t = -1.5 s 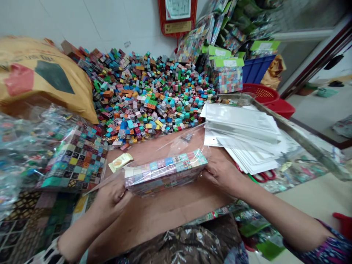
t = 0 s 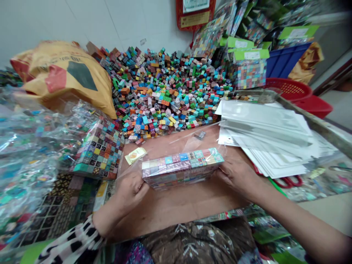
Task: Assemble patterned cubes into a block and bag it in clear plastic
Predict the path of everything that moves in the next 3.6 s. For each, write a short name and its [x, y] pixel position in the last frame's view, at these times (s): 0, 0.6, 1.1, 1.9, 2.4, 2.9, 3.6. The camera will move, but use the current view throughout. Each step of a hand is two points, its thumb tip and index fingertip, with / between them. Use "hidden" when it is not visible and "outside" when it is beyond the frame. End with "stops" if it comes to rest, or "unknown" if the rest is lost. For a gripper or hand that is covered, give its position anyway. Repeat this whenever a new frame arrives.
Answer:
right hand: [215, 169]/[213, 170] [215, 169]/[210, 166] [214, 168]/[208, 166] [215, 169]/[208, 166] [218, 167]/[213, 169] [223, 155]/[220, 154] [226, 140]/[226, 141]

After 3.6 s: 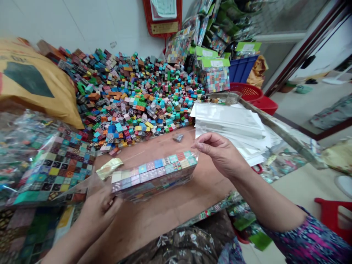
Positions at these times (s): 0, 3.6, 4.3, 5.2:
block of patterned cubes: [155, 177] [164, 177] stops
clear plastic bag: [152, 174] [162, 174] stops
right hand: [194, 145]/[196, 145] [193, 170]/[185, 165] stops

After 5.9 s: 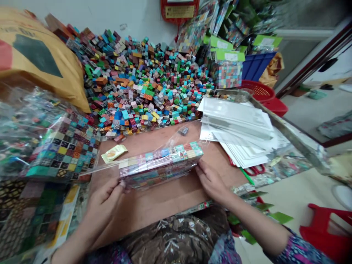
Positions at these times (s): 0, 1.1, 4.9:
right hand: [195, 165]/[188, 158] [197, 165]/[190, 161] [191, 166]/[193, 173]

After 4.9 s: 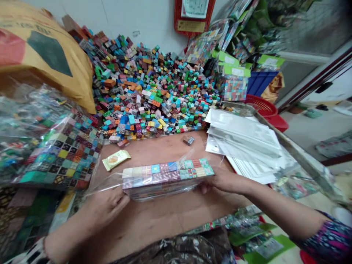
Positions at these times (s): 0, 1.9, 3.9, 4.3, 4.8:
block of patterned cubes: [168, 177] [164, 179] [177, 175] stops
clear plastic bag: [166, 177] [162, 180] [175, 179] stops
left hand: [126, 191]/[124, 198] [127, 196]/[121, 208] [134, 196]/[133, 197] [137, 198]/[137, 191] [139, 196]/[135, 203]
right hand: [199, 180]/[201, 188] [200, 184]/[199, 186] [206, 184]/[202, 194] stops

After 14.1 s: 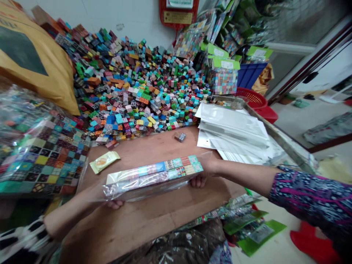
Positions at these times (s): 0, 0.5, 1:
right hand: [183, 177]/[190, 186] [180, 178]/[186, 186] [190, 168]/[191, 179]

